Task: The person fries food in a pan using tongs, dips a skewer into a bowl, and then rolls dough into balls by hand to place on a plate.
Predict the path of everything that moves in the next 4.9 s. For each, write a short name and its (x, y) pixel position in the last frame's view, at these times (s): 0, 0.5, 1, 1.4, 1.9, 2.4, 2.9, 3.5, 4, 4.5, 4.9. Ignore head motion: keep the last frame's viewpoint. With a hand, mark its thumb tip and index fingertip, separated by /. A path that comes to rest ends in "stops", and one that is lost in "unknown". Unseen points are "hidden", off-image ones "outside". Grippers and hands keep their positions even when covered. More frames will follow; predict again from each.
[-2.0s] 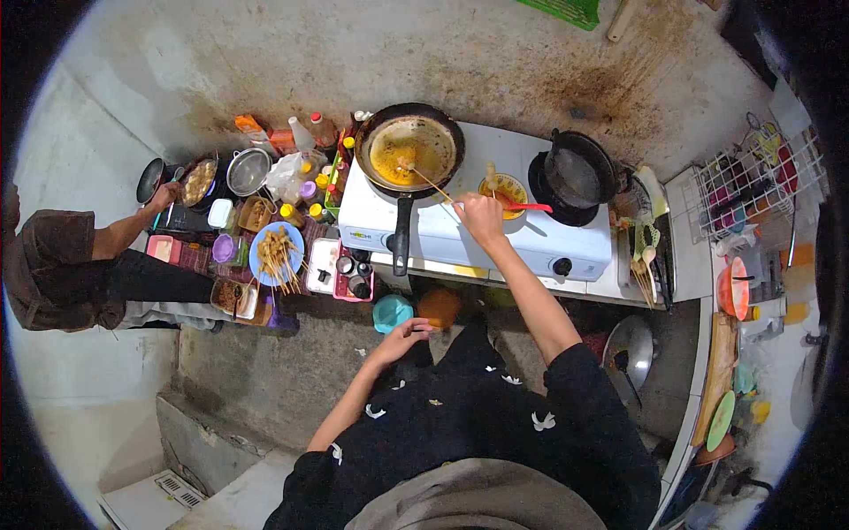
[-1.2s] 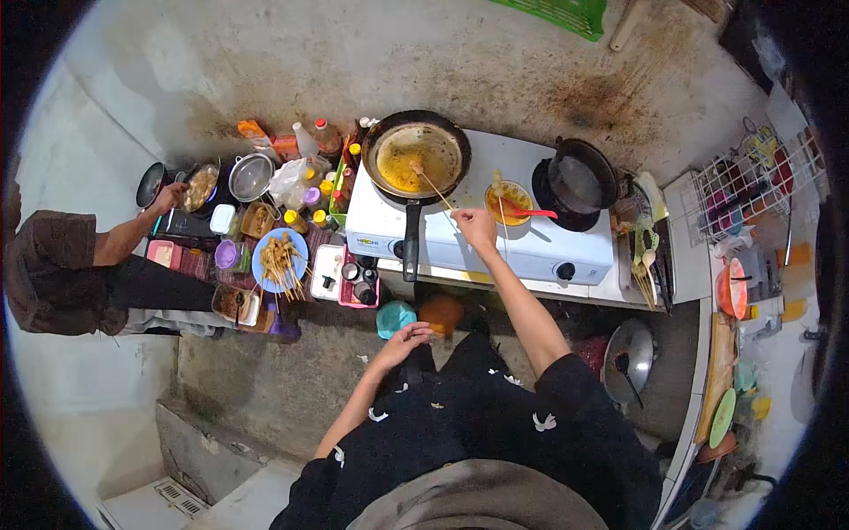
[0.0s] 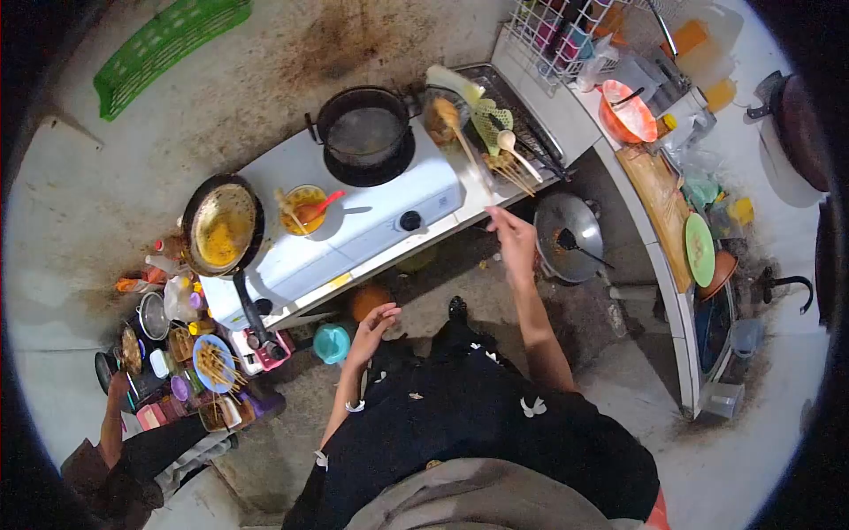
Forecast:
golden egg-coated skewer: (462, 140) (510, 176) (501, 171) stops
skewer of pale balls: (291, 213) (291, 213) (291, 213) (291, 213) (243, 237) (232, 250) stops
black tongs: (537, 150) (537, 150) (537, 150) (537, 150) (537, 150) (537, 150) (537, 150) (533, 143) (537, 136) (435, 110) (238, 218)
left hand: (390, 318)/(394, 306) (468, 296)/(467, 285) (388, 280)/(373, 279) (323, 249)/(329, 244) (276, 276)/(284, 267) (254, 270)/(266, 265) (392, 293)/(394, 287) (467, 260)/(467, 253) (460, 272)/(457, 265) (365, 363)/(364, 354) (275, 375)/(271, 365)
right hand: (494, 212)/(489, 209) (540, 201)/(537, 202) (525, 205)/(522, 208) (453, 258)/(446, 259) (364, 282)/(356, 284) (372, 279)/(362, 281) (502, 214)/(496, 210) (544, 168)/(560, 151) (550, 165)/(565, 153) (458, 182)/(475, 149) (259, 224)/(283, 213)

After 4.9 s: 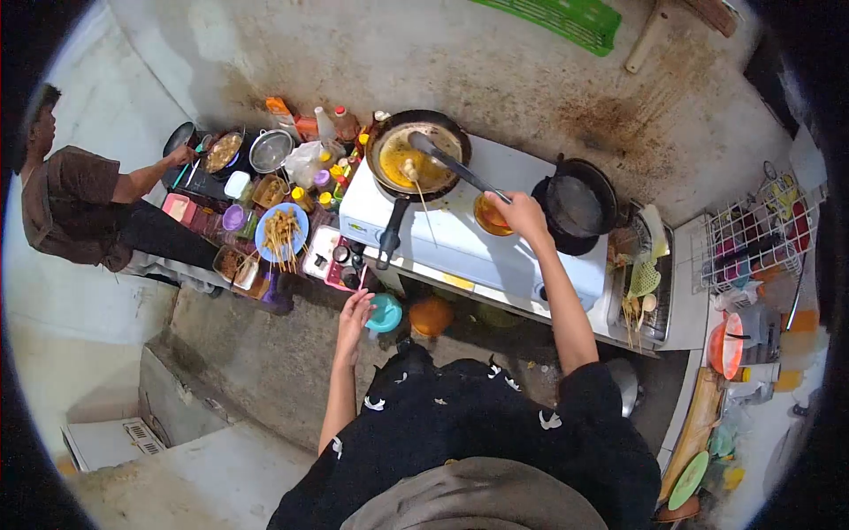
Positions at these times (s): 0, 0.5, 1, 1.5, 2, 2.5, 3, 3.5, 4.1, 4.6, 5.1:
black tongs: (458, 168) (439, 162) (444, 166) (444, 164) (449, 167) (450, 164) (446, 169) (441, 180) (454, 174) stops
left hand: (365, 301)/(365, 290) (357, 290)/(356, 278) (382, 276)/(374, 258) (375, 282)/(373, 263) (369, 287)/(368, 270) unknown
right hand: (488, 194)/(502, 205) (469, 190)/(485, 205) (471, 191)/(489, 214) (472, 192)/(487, 210) (476, 194)/(493, 213) (479, 191)/(495, 216) (478, 191)/(496, 205) (458, 198)/(474, 189) (479, 194)/(495, 198) stops

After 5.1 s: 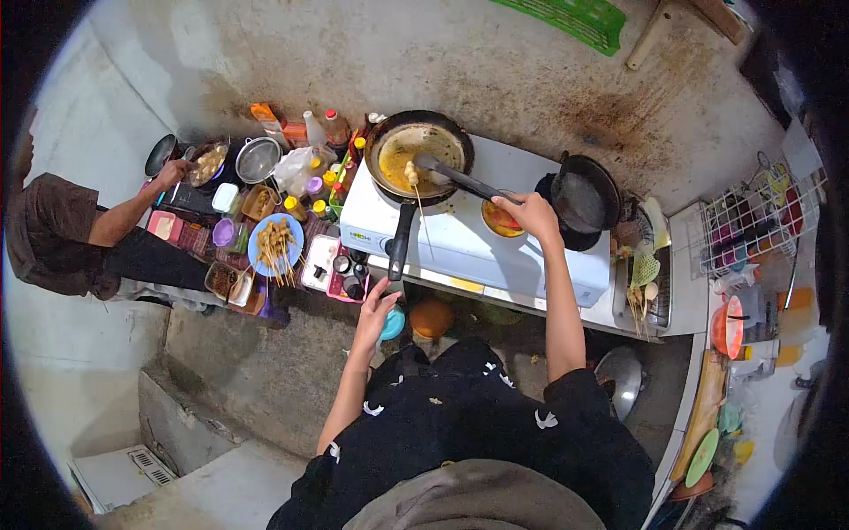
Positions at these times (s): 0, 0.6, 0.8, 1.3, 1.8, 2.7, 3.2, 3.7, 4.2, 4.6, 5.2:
skewer of pale balls: (417, 189) (414, 187) (414, 187) (414, 187) (414, 187) (414, 187) (414, 187) (406, 188) (400, 188) stops

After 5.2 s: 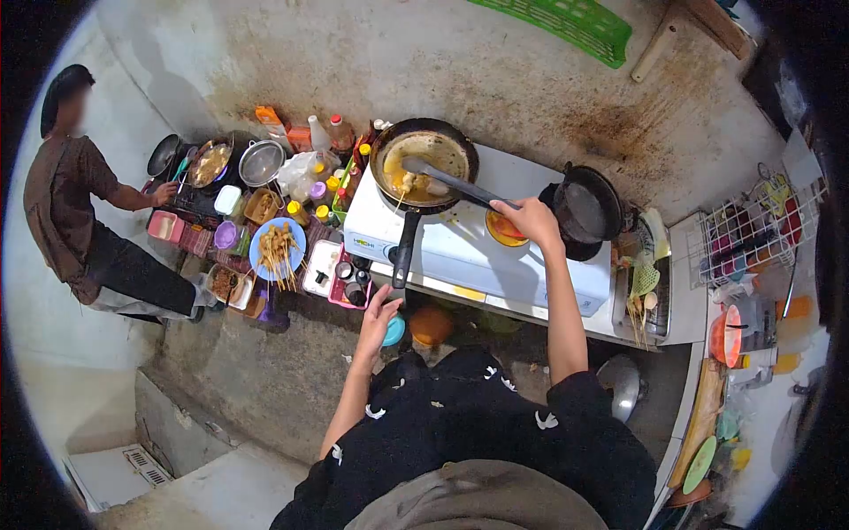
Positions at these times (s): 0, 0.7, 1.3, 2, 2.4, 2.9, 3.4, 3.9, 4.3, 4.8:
left hand: (395, 303)/(388, 284) (372, 228)/(383, 234) (387, 230)/(396, 240) (395, 230)/(399, 236) (392, 228)/(396, 230) (396, 231)/(397, 236) (390, 237)/(391, 236) stops

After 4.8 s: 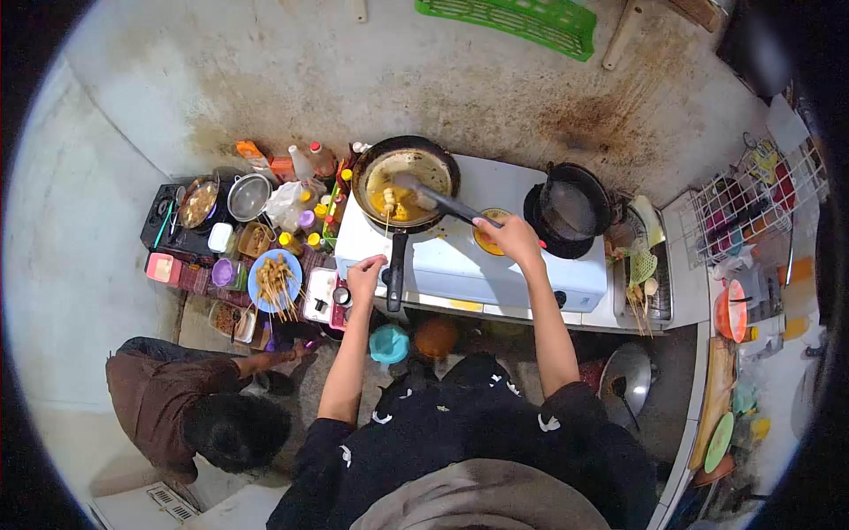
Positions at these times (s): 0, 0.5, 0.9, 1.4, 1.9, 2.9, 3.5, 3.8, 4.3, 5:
skewer of pale balls: (387, 213) (388, 212) (388, 212) (389, 212) (390, 212) (394, 214) (394, 204) (413, 199) (486, 234) (490, 234)
black tongs: (444, 203) (444, 200) (442, 192) (440, 193) (440, 189) (468, 207) (593, 211) stops
left hand: (381, 260)/(382, 257) (382, 258)/(383, 256) (382, 259)/(383, 256) (381, 260)/(384, 258) (381, 258)/(383, 256) (382, 262)/(386, 255) (383, 252)/(383, 246) (402, 257)/(403, 252) (464, 288)/(466, 284) (467, 282)/(470, 278)
right hand: (478, 219)/(491, 234) (478, 219)/(494, 237) (476, 221)/(490, 238) (476, 219)/(490, 236) (474, 220)/(489, 236) (485, 245)/(490, 231) (582, 247)/(606, 239) (584, 248)/(608, 243) (517, 259)/(531, 252) (540, 241)/(528, 242)

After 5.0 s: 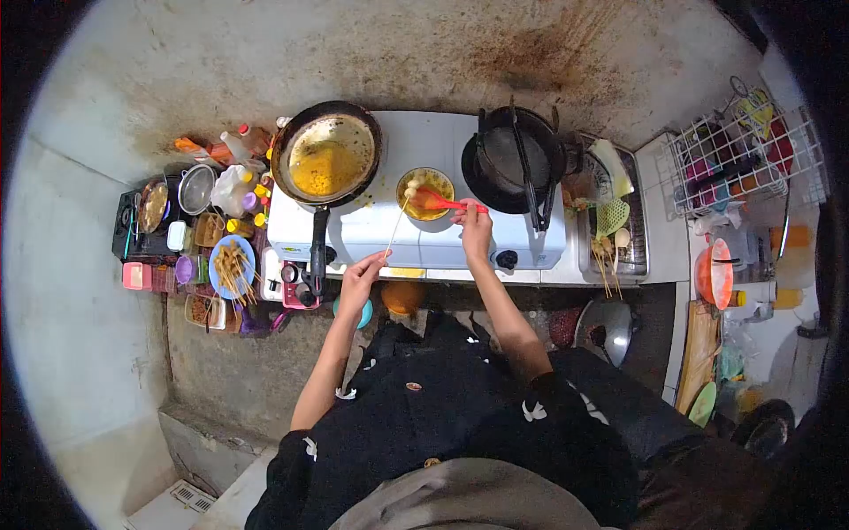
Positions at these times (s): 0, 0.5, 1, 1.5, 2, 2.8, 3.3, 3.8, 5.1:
skewer of pale balls: (405, 204) (410, 211) (403, 205) (407, 203) (415, 218) (408, 215) (415, 215) (413, 218) (325, 187)
left hand: (383, 261)/(389, 254) (389, 262)/(394, 257) (382, 262)/(388, 255) (388, 258)/(393, 249) (394, 265)/(401, 260) (386, 260)/(397, 259) (385, 267)/(392, 272) (386, 263)/(395, 266) (347, 234)/(366, 231)
right hand: (472, 202)/(460, 203) (477, 197)/(466, 197) (455, 195)/(451, 194) (481, 199)/(470, 201) (468, 199)/(461, 195) (480, 201)/(470, 202) (459, 196)/(455, 194) (474, 200)/(467, 198) (486, 264)/(484, 254)

